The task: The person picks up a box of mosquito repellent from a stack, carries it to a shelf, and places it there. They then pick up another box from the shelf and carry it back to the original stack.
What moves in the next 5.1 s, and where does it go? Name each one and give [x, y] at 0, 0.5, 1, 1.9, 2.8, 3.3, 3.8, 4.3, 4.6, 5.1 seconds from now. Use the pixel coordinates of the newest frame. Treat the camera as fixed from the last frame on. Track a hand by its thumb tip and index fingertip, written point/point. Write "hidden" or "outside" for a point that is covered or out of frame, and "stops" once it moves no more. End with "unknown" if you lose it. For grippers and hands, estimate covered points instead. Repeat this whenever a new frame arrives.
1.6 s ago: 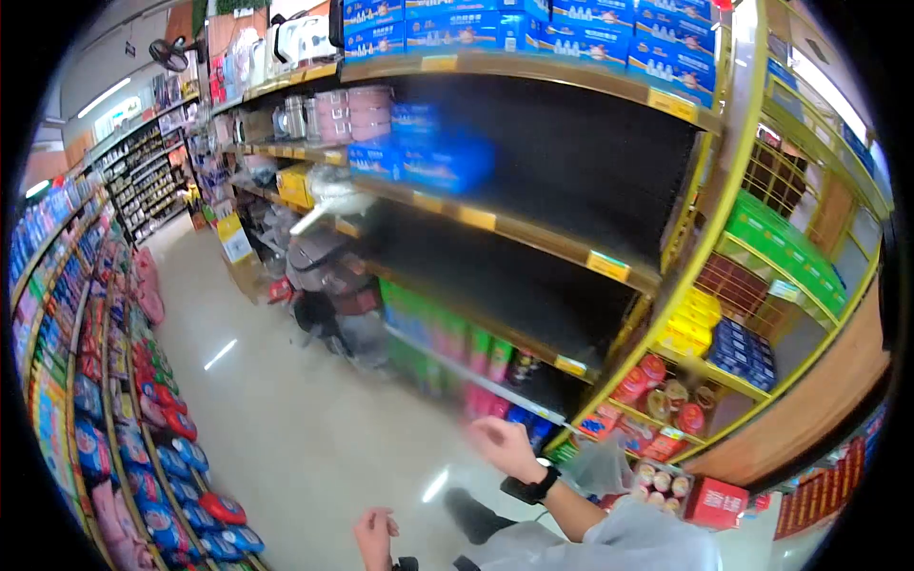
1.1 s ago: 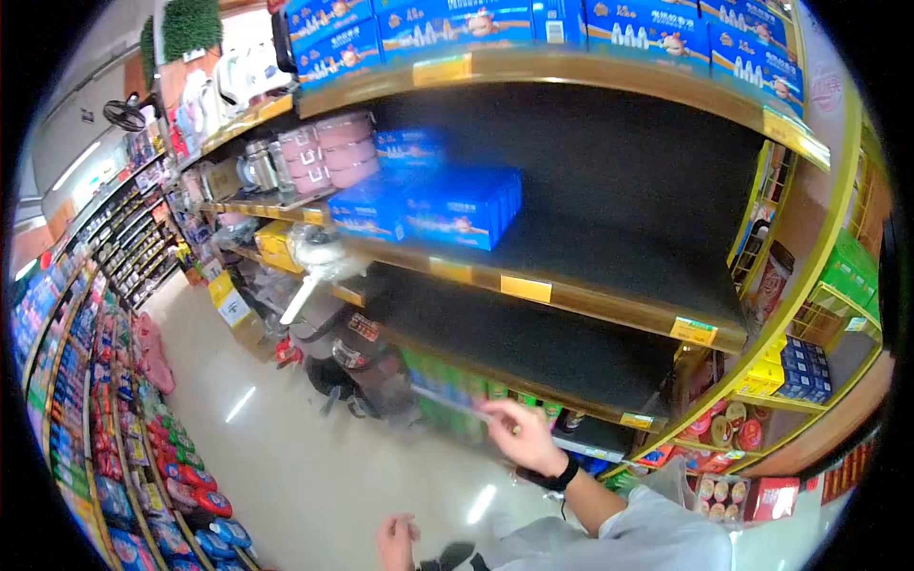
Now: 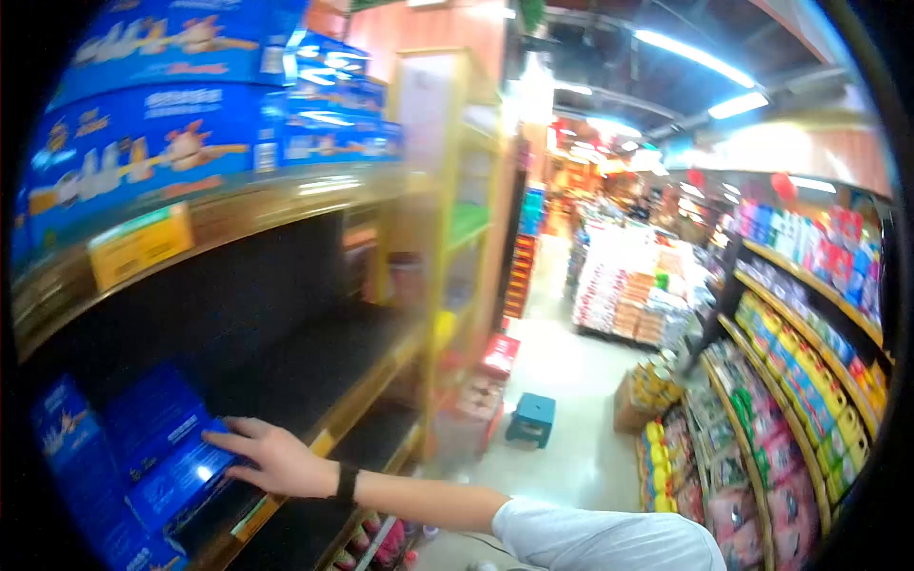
blue mosquito repellent box: hidden hidden [602, 436] [656, 366] [631, 319] [627, 307] [610, 283] [598, 277] [597, 267] [599, 265]

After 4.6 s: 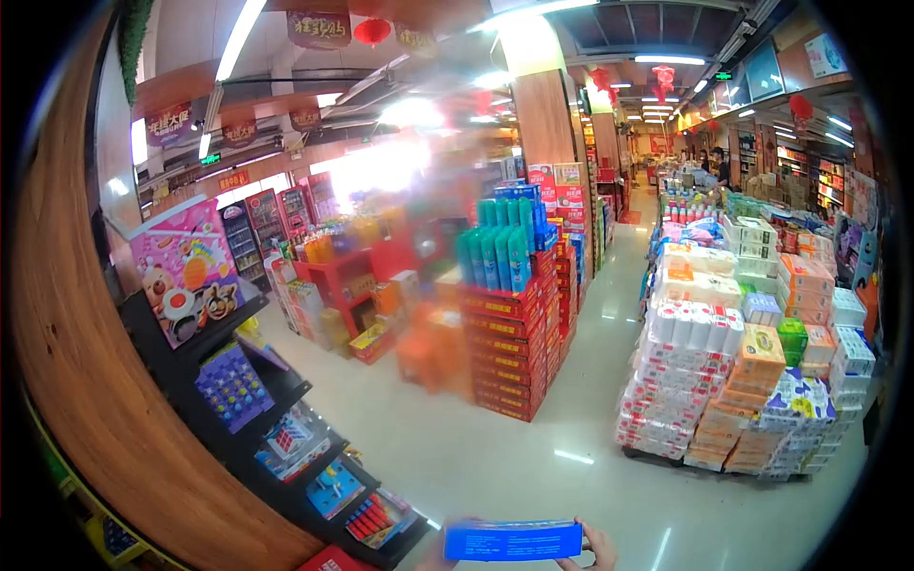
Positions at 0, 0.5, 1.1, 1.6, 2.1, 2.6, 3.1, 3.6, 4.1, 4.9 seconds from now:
blue mosquito repellent box: [514, 541] [580, 478] [562, 400] [488, 356] [473, 340] [480, 297] [500, 288] stops
left hand: [455, 520]/[471, 517] [522, 462]/[543, 467] [522, 392]/[535, 394] [449, 370]/[466, 370] [453, 357]/[458, 357] [456, 312]/[460, 314] [479, 294]/[483, 297] [481, 285]/[483, 288] [486, 287]/[483, 289] [484, 292]/[480, 290]
right hand: [561, 557]/[580, 525] [616, 492]/[629, 468] [589, 417]/[604, 397] [509, 358]/[520, 338] [494, 343]/[501, 327] [498, 297]/[504, 283] [516, 293]/[523, 281] stops

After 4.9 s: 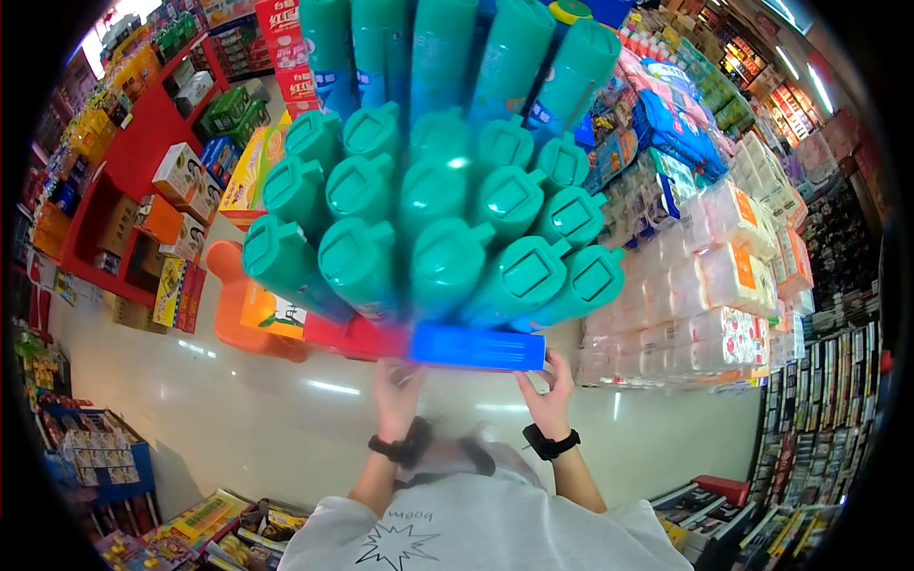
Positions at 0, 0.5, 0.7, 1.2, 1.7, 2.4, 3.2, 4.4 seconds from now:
left hand: [423, 369]/[405, 365] [427, 383]/[418, 393] [458, 404]/[448, 406] [572, 478]/[559, 476] [649, 550]/[642, 548] outside outside unknown
right hand: [521, 376]/[544, 351] [545, 410]/[553, 398] [567, 434]/[572, 428] [640, 535]/[640, 532] outside outside outside unknown

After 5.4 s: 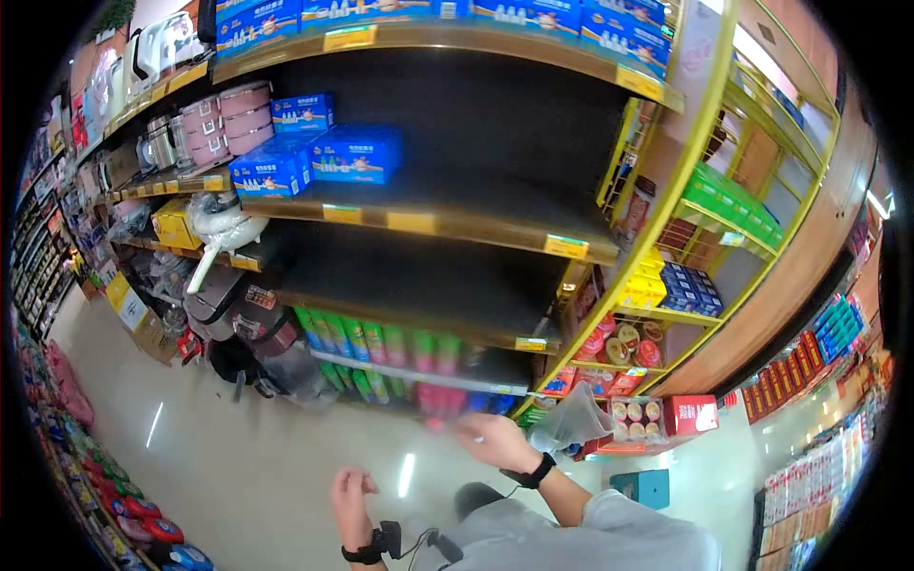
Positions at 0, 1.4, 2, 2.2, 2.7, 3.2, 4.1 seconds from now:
blue mosquito repellent box: [350, 160] [344, 154] [355, 242] [414, 351] outside outside [736, 561]
left hand: [357, 472]/[365, 476] [303, 171]/[319, 167] [322, 220]/[340, 225] [374, 324]/[386, 314] [509, 516]/[520, 527] [632, 531]/[615, 548] [750, 521]/[742, 530]
right hand: [460, 439]/[458, 427] [362, 154]/[373, 129] [353, 232]/[361, 180] [426, 396]/[460, 363] outside outside outside

